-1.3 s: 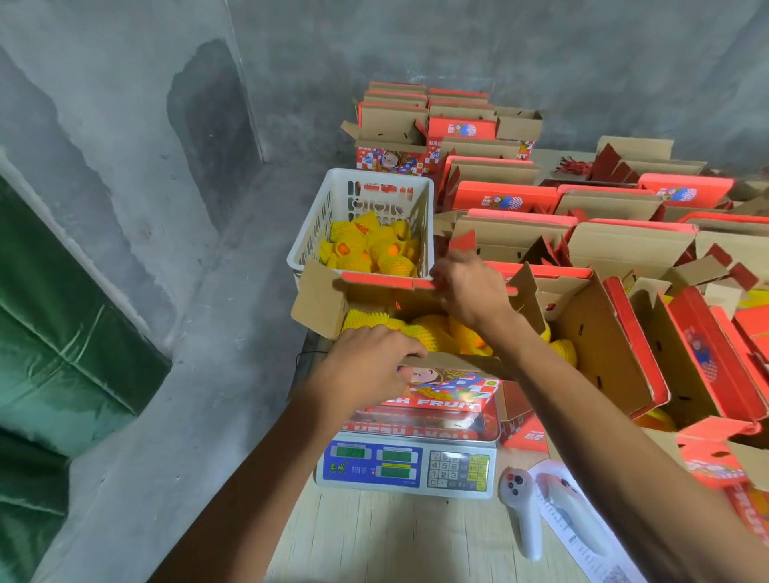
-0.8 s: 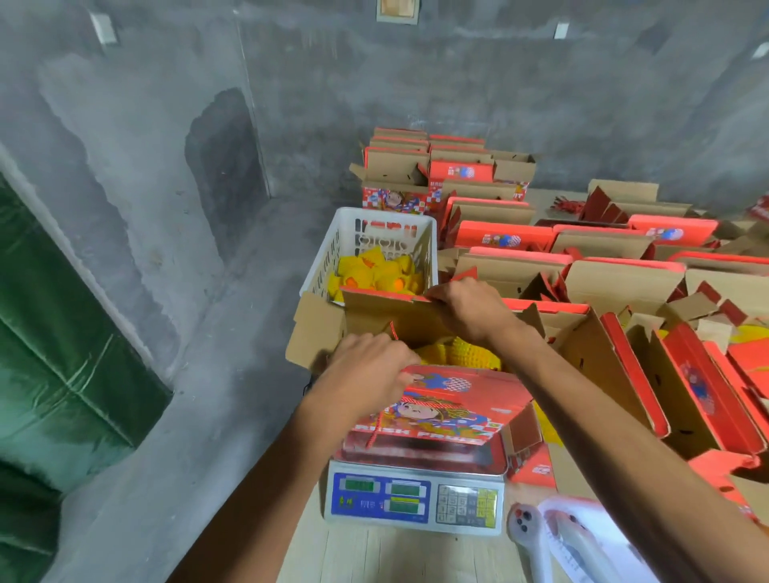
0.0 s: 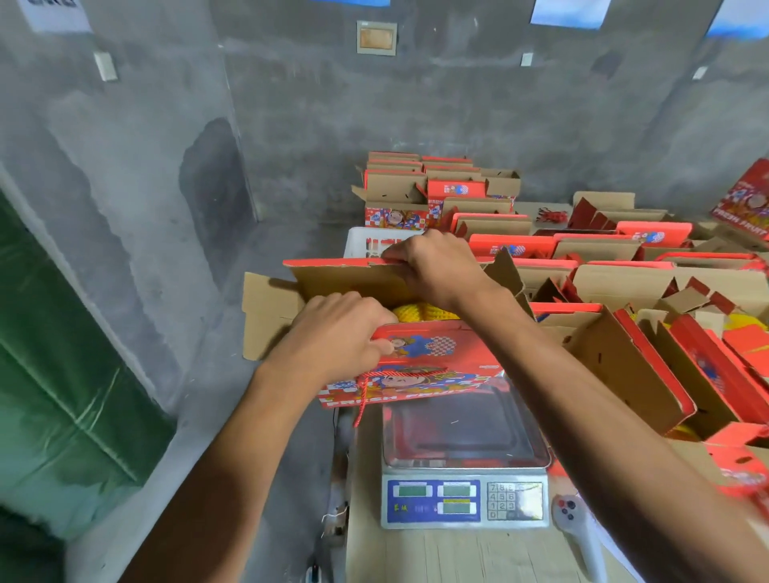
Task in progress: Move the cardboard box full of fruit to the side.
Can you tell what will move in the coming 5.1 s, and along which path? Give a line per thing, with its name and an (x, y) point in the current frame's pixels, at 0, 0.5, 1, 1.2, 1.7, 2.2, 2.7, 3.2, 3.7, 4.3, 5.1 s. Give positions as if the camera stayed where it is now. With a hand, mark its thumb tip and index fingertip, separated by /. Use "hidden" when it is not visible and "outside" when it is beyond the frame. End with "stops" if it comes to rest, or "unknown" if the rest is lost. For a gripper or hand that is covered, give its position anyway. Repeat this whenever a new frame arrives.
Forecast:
red cardboard fruit box: (402, 337) (270, 347) (202, 254) (223, 221) (335, 155) (429, 144) (507, 143) (544, 151) (544, 189) (545, 189) (544, 215)
left hand: (400, 339)/(400, 329) (263, 353)/(264, 343) (200, 264)/(201, 262) (219, 222)/(223, 221) (319, 145)/(324, 145) (416, 129)/(422, 132) (496, 119)/(503, 124) (550, 119)/(555, 126) (563, 163)/(565, 166) (548, 178)/(551, 177) (551, 209)/(546, 204)
right hand: (392, 261)/(377, 253) (257, 280)/(241, 272) (200, 218)/(197, 214) (222, 185)/(226, 185) (346, 121)/(350, 122) (455, 119)/(459, 122) (537, 123)/(536, 130) (573, 134)/(572, 133) (571, 176)/(568, 179) (573, 176)/(571, 179) (564, 218)/(557, 215)

